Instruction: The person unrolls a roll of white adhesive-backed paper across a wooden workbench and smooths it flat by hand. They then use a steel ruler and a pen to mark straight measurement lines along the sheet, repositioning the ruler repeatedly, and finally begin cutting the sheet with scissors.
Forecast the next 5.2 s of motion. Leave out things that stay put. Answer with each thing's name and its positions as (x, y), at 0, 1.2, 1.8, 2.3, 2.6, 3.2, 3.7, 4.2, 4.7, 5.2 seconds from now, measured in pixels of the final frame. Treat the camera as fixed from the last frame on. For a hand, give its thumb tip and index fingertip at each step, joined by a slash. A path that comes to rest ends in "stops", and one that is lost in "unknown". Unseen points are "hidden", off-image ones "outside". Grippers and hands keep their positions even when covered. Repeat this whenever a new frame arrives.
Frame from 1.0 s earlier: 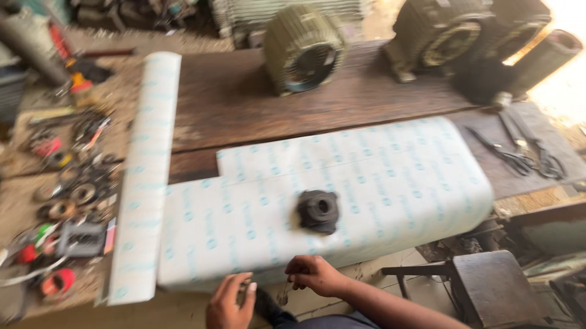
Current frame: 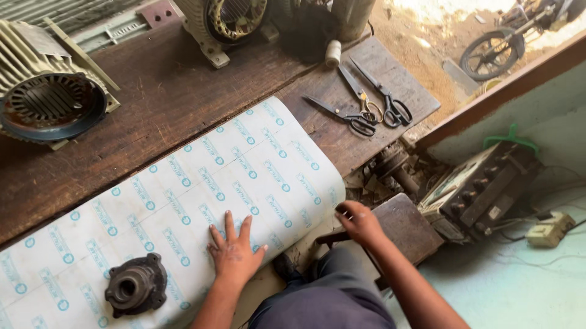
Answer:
black-handled scissors with dark blades: (344, 117) (344, 117) (336, 114) (318, 100) (300, 130) (323, 92) (313, 108) (305, 109) stops
left hand: (264, 250)/(248, 220) (268, 235)/(248, 213) (312, 153)/(299, 143) (298, 122)/(296, 122) (285, 135)/(292, 139) (302, 130)/(284, 140) (299, 143)/(269, 156) stops
right hand: (337, 215)/(340, 211) (338, 152)/(342, 143) (350, 137)/(342, 115) (336, 92)/(322, 101) (327, 116)/(314, 111) (341, 90)/(322, 93) (328, 100)/(328, 107) (323, 102)/(319, 108) stops

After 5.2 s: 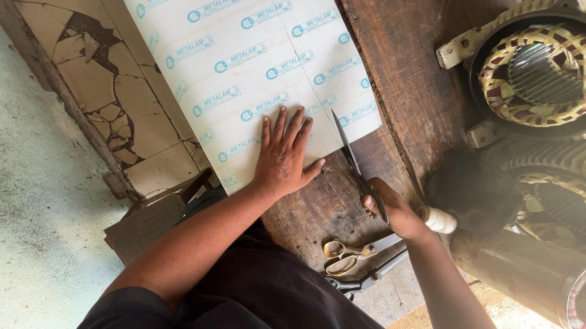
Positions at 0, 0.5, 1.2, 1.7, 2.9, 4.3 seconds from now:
black-handled scissors with dark blades: (360, 174) (359, 176) (359, 174) (359, 175) (353, 156) (351, 157)
right hand: (367, 199)/(362, 196) (365, 198)/(365, 199) (364, 201)/(365, 199) (364, 202)/(367, 200) (356, 177)/(358, 179) (352, 183)/(358, 181)

